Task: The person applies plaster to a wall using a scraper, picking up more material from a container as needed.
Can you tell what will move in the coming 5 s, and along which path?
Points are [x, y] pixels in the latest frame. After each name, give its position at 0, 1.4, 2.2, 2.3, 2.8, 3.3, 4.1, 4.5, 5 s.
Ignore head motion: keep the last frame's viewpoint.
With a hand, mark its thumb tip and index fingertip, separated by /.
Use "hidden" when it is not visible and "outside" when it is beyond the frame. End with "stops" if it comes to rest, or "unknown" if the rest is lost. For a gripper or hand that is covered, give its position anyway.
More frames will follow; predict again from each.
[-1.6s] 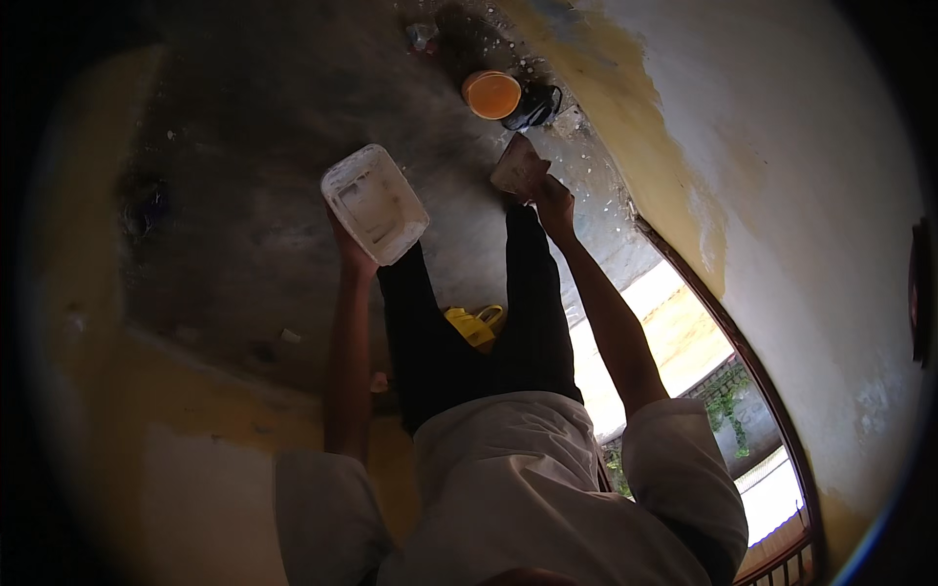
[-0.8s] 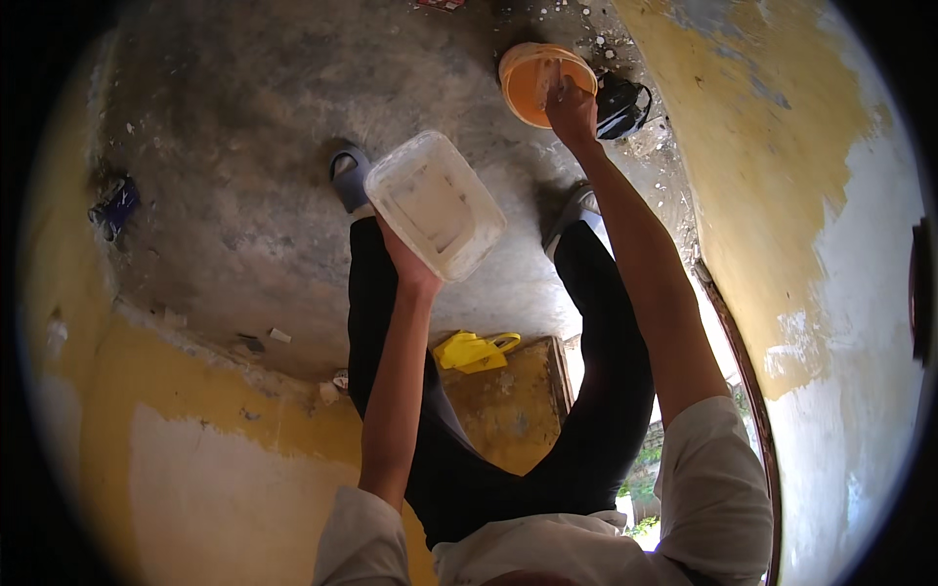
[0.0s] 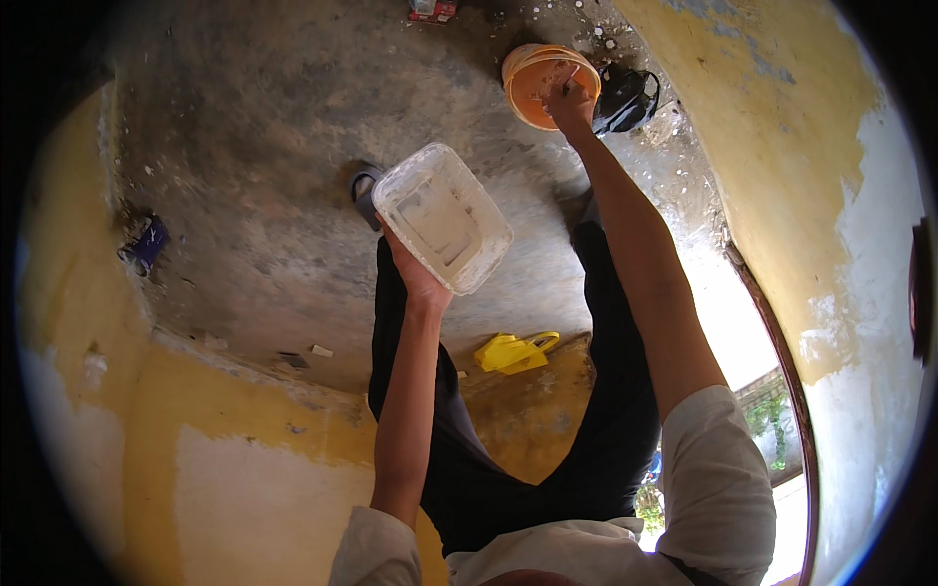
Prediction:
translucent plastic plaster container: [443, 218] [433, 241] [435, 250] [441, 247] [433, 258] [440, 260] [453, 265] [439, 264] [442, 263]
red plaster scraper: [555, 82] [549, 102] [553, 114] [561, 110] [549, 117] [557, 121] [566, 140] [550, 113] [571, 143]
left hand: [387, 213]/[422, 185] [384, 232]/[416, 203] [382, 245]/[413, 215] [384, 245]/[415, 215] [380, 253]/[412, 222] [383, 257]/[414, 227] [393, 261]/[425, 229] [381, 258]/[418, 223] [382, 260]/[421, 228]
right hand: [547, 85]/[556, 82] [554, 104]/[551, 115] [553, 117]/[546, 130] [553, 112]/[546, 123] [549, 121]/[544, 123] [547, 121]/[545, 124] [564, 149]/[564, 160] [547, 116]/[546, 118] [584, 159]/[580, 178]

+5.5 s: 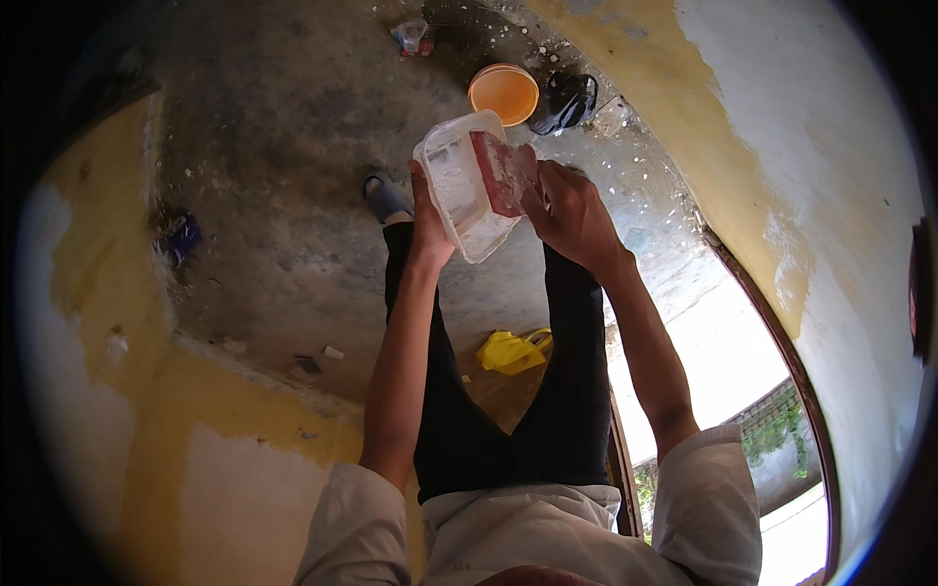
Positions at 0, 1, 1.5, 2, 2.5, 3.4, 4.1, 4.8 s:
translucent plastic plaster container: [466, 186] [480, 337] [513, 471] [528, 551] [522, 559] [537, 585] [520, 553] [529, 568]
red plaster scraper: [504, 173] [568, 388] outside outside outside outside outside outside
left hand: [405, 163]/[455, 145] [370, 333]/[480, 245] [390, 522]/[511, 418] outside/[576, 533] outside/[560, 543] outside/[573, 569] outside/[550, 537] outside/[526, 551]
right hand: [525, 194]/[532, 191] [596, 413]/[608, 411] outside outside outside outside outside outside

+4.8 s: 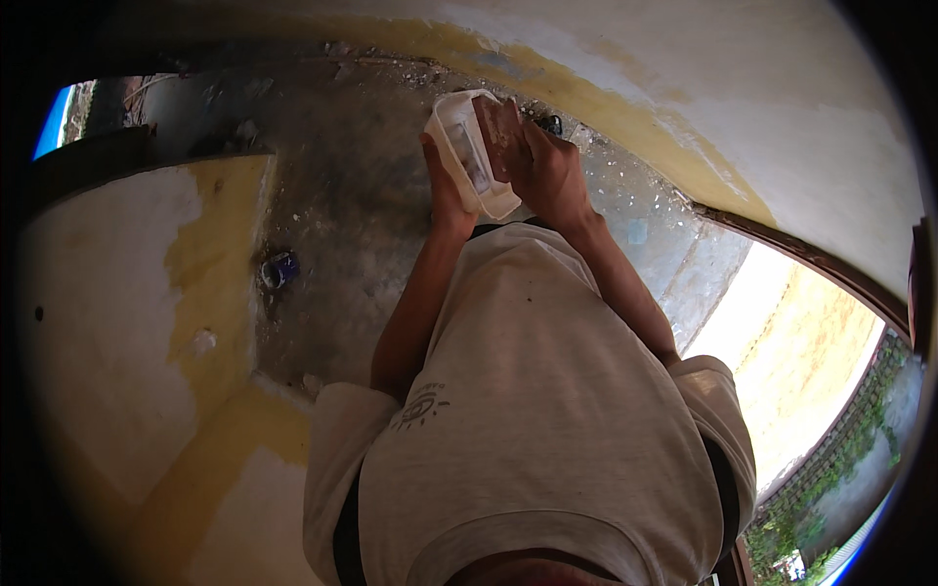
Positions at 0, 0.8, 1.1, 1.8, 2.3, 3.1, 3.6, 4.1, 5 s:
translucent plastic plaster container: [471, 154] [479, 149] [478, 151] [472, 153] [472, 151] [481, 151] [483, 150] [474, 143] [431, 148]
red plaster scraper: [498, 136] [503, 147] [500, 150] [501, 139] [507, 150] [506, 145] [518, 128] [494, 132] [478, 160]
left hand: [421, 138]/[457, 120] [429, 135]/[468, 118] [428, 134]/[467, 117] [420, 140]/[461, 120] [415, 139]/[461, 120] [426, 131]/[474, 120] [424, 128]/[471, 115] [420, 122]/[466, 110] [383, 112]/[450, 116]
right hand: [508, 151]/[512, 136] [520, 148]/[529, 151] [516, 153]/[524, 156] [509, 153]/[521, 155] [525, 146]/[530, 146] [524, 138]/[532, 137] [533, 128]/[538, 130] [511, 128]/[520, 132] [500, 161]/[493, 169]

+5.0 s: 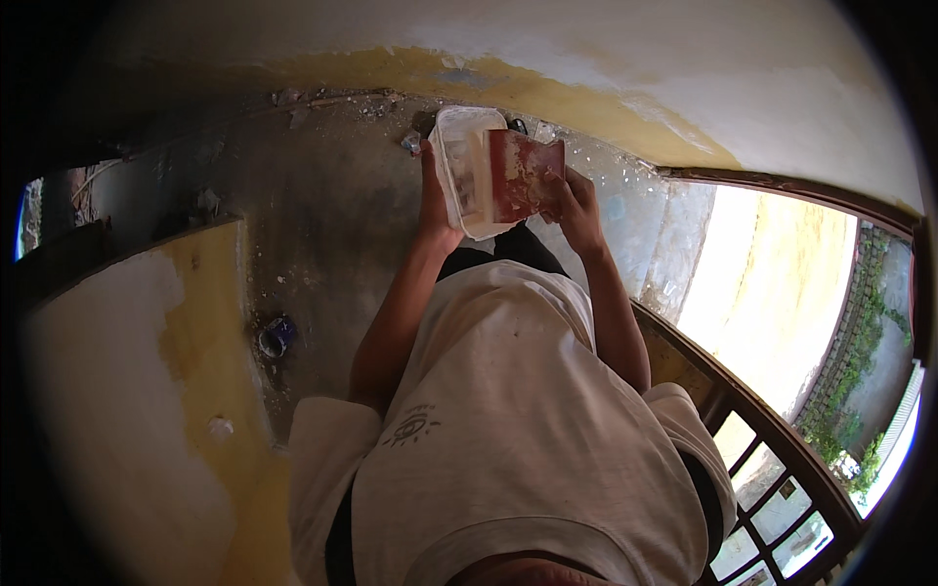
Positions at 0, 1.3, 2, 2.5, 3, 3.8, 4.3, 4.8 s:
translucent plastic plaster container: [473, 171] [494, 61] [460, 44] [472, 27] [484, 64] [595, 78] [604, 58] [533, 58]
red plaster scraper: [525, 176] hidden hidden outside [512, 57] [646, 109] hidden hidden
left hand: [423, 142]/[479, 138] [455, 28]/[499, 29] [417, 18]/[460, 14] [412, 4]/[457, 3] [443, 20]/[498, 42] [573, 38]/[613, 66] [578, 16]/[605, 33] [498, 21]/[537, 31]

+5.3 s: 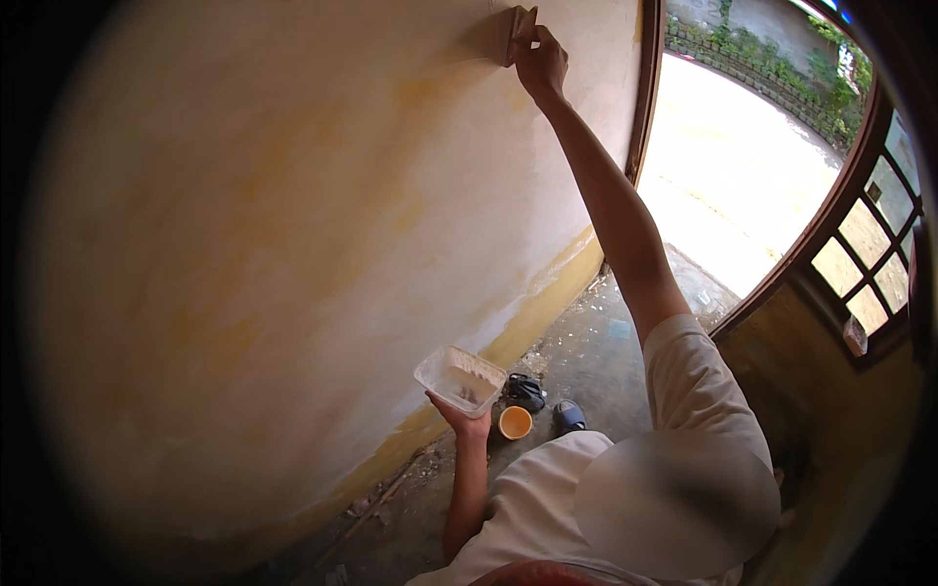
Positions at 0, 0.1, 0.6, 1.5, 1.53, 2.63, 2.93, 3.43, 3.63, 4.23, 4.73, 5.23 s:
translucent plastic plaster container: [460, 380] [460, 381] [469, 377] [468, 377] [468, 377] [468, 374] [462, 386] [447, 403] [450, 393] [453, 383] [450, 380] [442, 396]
red plaster scraper: [520, 34] [508, 19] [444, 97] [521, 66] [543, 56] [538, 33] [366, 91] [518, 54] [396, 110] [506, 13] [532, 47] [301, 229]
right hand: [525, 32]/[528, 37] [502, 24]/[507, 27] [468, 109]/[468, 106] [531, 82]/[530, 74] [550, 68]/[548, 61] [540, 49]/[541, 44] [372, 125]/[361, 100] [512, 64]/[515, 53] [399, 150]/[386, 125] [493, 26]/[499, 13] [533, 59]/[534, 50] [321, 258]/[302, 252]

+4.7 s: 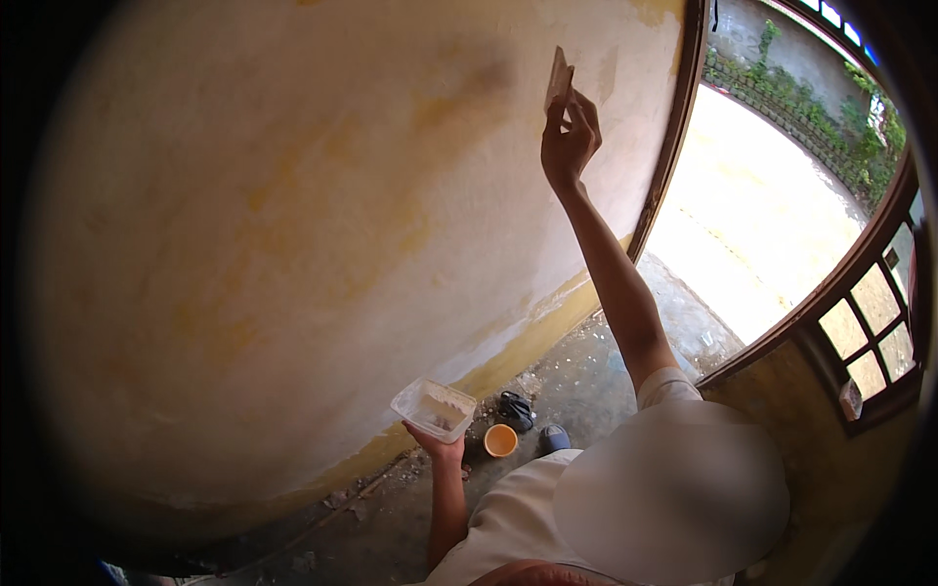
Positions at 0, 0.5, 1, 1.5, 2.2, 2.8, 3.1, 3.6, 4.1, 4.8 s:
translucent plastic plaster container: [434, 409] [424, 422] [415, 431] [415, 420] [421, 416] [434, 412] [440, 401] [466, 370] [469, 366] [476, 374]
red plaster scraper: [558, 82] [295, 258] [574, 82] [302, 216] [332, 134] [551, 107] [508, 82] outside outside [633, 0]
left hand: [403, 413]/[419, 392] [388, 435]/[404, 408] [384, 437]/[401, 412] [383, 423]/[401, 401] [388, 421]/[405, 397] [397, 420]/[412, 397] [403, 408]/[416, 386] [434, 380]/[445, 356] [436, 379]/[448, 355] [441, 387]/[453, 362]
right hand: [558, 96]/[560, 85] [314, 288]/[294, 282] [575, 91]/[577, 87] [337, 234]/[315, 230] [354, 171]/[342, 163] [570, 128]/[575, 118] [535, 79]/[535, 67] outside outside [635, 17]/[640, 20]

